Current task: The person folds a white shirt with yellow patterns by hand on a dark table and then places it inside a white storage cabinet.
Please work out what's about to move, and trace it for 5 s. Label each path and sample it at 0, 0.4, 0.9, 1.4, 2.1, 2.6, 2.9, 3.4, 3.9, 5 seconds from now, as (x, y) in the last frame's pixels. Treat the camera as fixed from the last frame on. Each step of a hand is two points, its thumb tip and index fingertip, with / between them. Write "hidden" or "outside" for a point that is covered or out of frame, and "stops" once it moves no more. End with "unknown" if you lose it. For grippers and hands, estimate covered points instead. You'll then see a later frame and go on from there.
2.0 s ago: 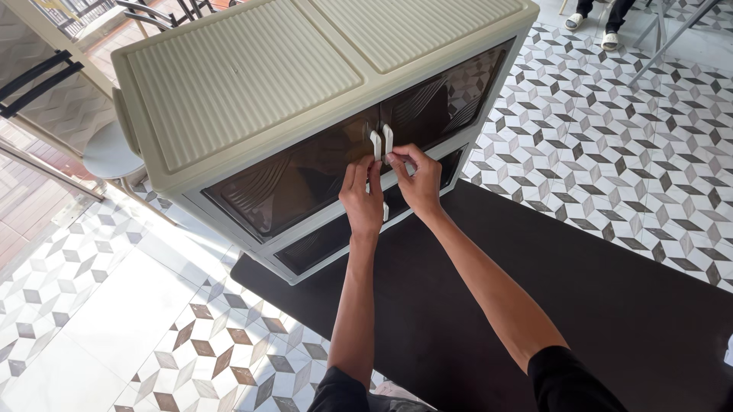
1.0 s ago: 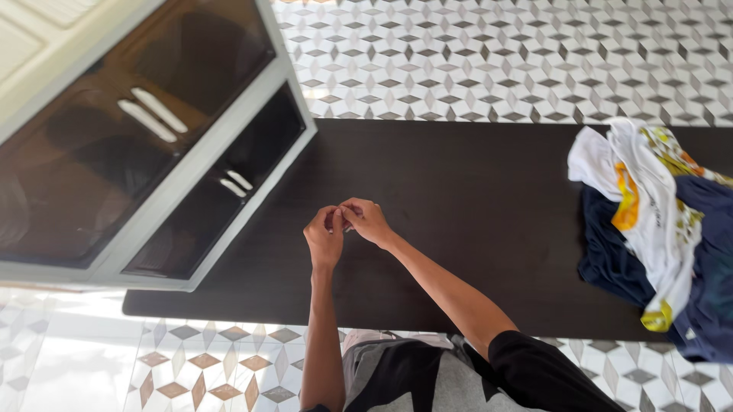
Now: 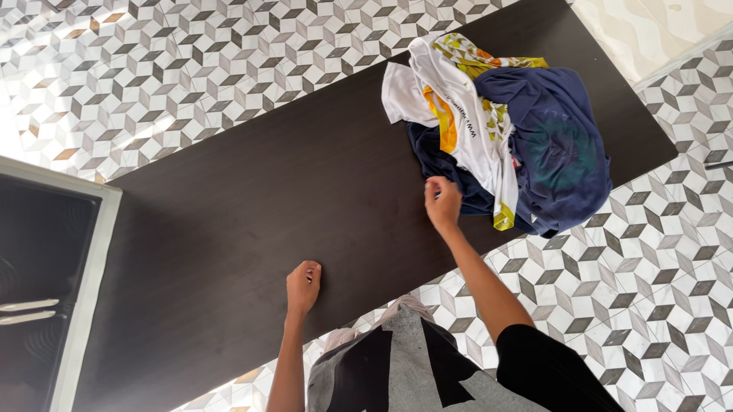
white shirt with yellow patterns: (470, 120) (470, 109) (475, 102) (476, 103) (463, 119) (451, 130) (416, 157) (391, 182) (370, 192) (262, 284)
left hand: (318, 265)/(317, 266) (313, 264)/(311, 266) (315, 263)/(313, 266) (372, 210)/(368, 206) (431, 182)/(441, 162) (398, 178)/(414, 153) (371, 182)/(377, 159) (303, 212)/(299, 199) (292, 253)/(291, 235) (131, 357)/(121, 349)
right hand: (428, 184)/(429, 181) (470, 174)/(479, 158) (491, 159)/(492, 157) (469, 145)/(467, 142) (428, 179)/(428, 175) (412, 199)/(452, 158) (406, 194)/(442, 157) (394, 182)/(384, 176) (344, 191)/(333, 184) (332, 216)/(326, 198)

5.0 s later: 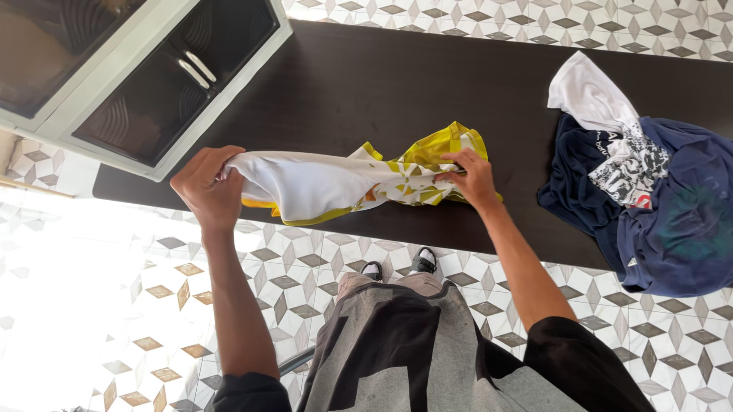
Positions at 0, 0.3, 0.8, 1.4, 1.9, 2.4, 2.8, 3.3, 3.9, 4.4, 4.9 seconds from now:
white shirt with yellow patterns: (361, 183) (364, 178) (385, 178) (411, 148) (432, 60) (428, 61) (424, 111) (426, 122) (424, 126) (424, 119) (435, 141)
left hand: (238, 161)/(239, 149) (225, 158)/(223, 150) (250, 144)/(263, 131) (298, 91)/(297, 76) outside (300, 59)/(299, 50) (302, 142)/(302, 135) (326, 162)/(304, 150) (332, 202)/(324, 204) (315, 198)/(318, 192) (308, 225)/(296, 224)
right hand: (436, 175)/(444, 156) (488, 168)/(478, 154) (534, 161)/(521, 165) (568, 113)/(544, 111) (590, 48)/(574, 39) (575, 116)/(580, 105) (538, 174)/(549, 158) (538, 189)/(537, 183) (525, 200)/(534, 199) (532, 199)/(535, 200) (554, 235)/(564, 237)

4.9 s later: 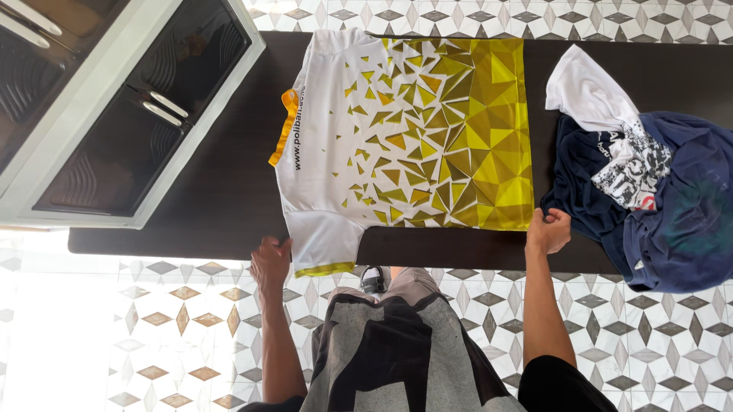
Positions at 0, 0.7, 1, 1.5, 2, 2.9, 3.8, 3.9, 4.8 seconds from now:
white shirt with yellow patterns: (407, 135) (392, 173) (397, 180) (391, 190) (383, 208) (376, 214) (379, 212) (381, 212) (385, 176)
left hand: (290, 242)/(278, 243) (278, 187)/(251, 173) (276, 152)/(250, 146) (240, 145)/(239, 147) (273, 121)/(268, 115) (267, 88)/(256, 82) (285, 168)/(261, 147) (288, 171)/(262, 150) (297, 145)/(278, 125)
right hand: (538, 212)/(547, 213) (470, 200)/(488, 182) (490, 179)/(500, 173) (484, 175)/(497, 163) (479, 121)/(487, 106) (481, 131)/(488, 126) (461, 167)/(488, 148) (462, 172)/(488, 153) (478, 162)/(505, 146)

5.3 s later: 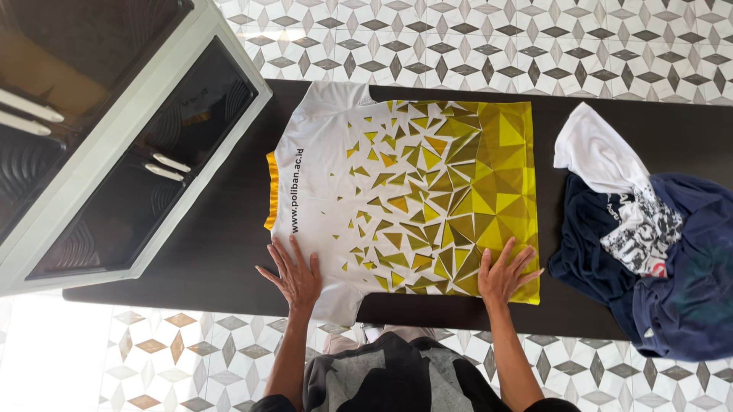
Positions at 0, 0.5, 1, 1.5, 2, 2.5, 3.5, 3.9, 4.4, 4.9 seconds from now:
white shirt with yellow patterns: (403, 199) (420, 193) (412, 190) (414, 189) (421, 201) (421, 210) (415, 211) (415, 210) (412, 206) (409, 198)
left hand: (313, 254)/(290, 237) (315, 274)/(283, 273) (326, 296)/(318, 301) (305, 299)/(307, 291) (302, 308)/(302, 301) (294, 296)/(297, 293) (274, 234)/(273, 234) (287, 211)/(286, 212) (298, 198)/(296, 199) (303, 199)/(303, 200)
right hand: (487, 252)/(515, 239) (521, 269)/(554, 266) (520, 268)/(538, 272) (541, 256)/(541, 252) (549, 278)/(550, 276) (570, 267)/(567, 265) (564, 251)/(562, 259) (558, 245)/(554, 253) (562, 244)/(552, 247) (498, 244)/(529, 229)

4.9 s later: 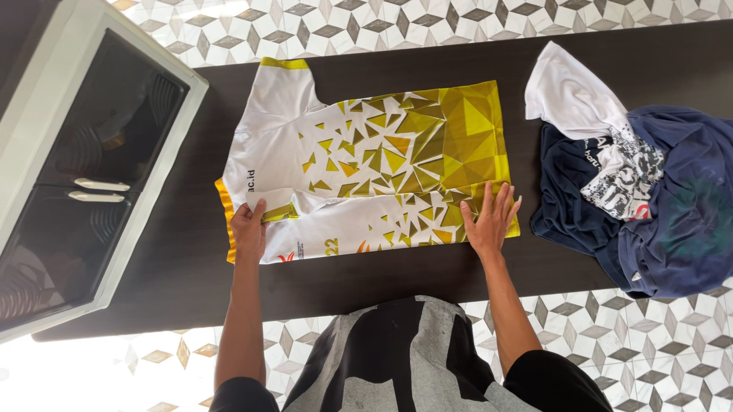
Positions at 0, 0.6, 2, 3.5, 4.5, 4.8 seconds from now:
white shirt with yellow patterns: (366, 176) (361, 181) (355, 192) (346, 183) (348, 197) (343, 198)
left hand: (261, 201)/(261, 202) (247, 206)/(251, 205) (251, 246)/(232, 233) (290, 241)/(270, 225) (268, 240)/(236, 222) (252, 219)/(223, 206)
right hand: (462, 203)/(490, 182) (319, 210)/(317, 218) (311, 235)/(318, 211) (419, 206)/(439, 181) (435, 219)/(462, 194) (447, 186)/(463, 176)

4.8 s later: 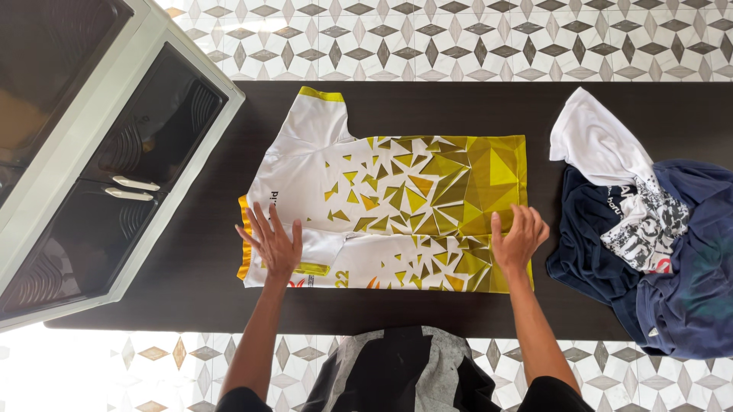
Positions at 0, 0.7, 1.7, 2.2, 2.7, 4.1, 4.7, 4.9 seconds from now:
white shirt with yellow patterns: (389, 214) (384, 220) (383, 215) (383, 207) (383, 208) (382, 234) (375, 240) (373, 239)
left hand: (297, 223)/(271, 206) (289, 132)/(270, 117) (287, 119)/(282, 112) (290, 126)/(280, 122) (287, 143)/(274, 140) (286, 228)/(279, 219) (277, 235)/(273, 226) (277, 239)/(271, 228)
right hand: (495, 216)/(512, 207) (488, 148)/(492, 134) (491, 151)/(489, 149) (503, 150)/(503, 147) (504, 163)/(506, 156) (487, 226)/(488, 218) (488, 240)/(487, 232) (496, 235)/(491, 227)

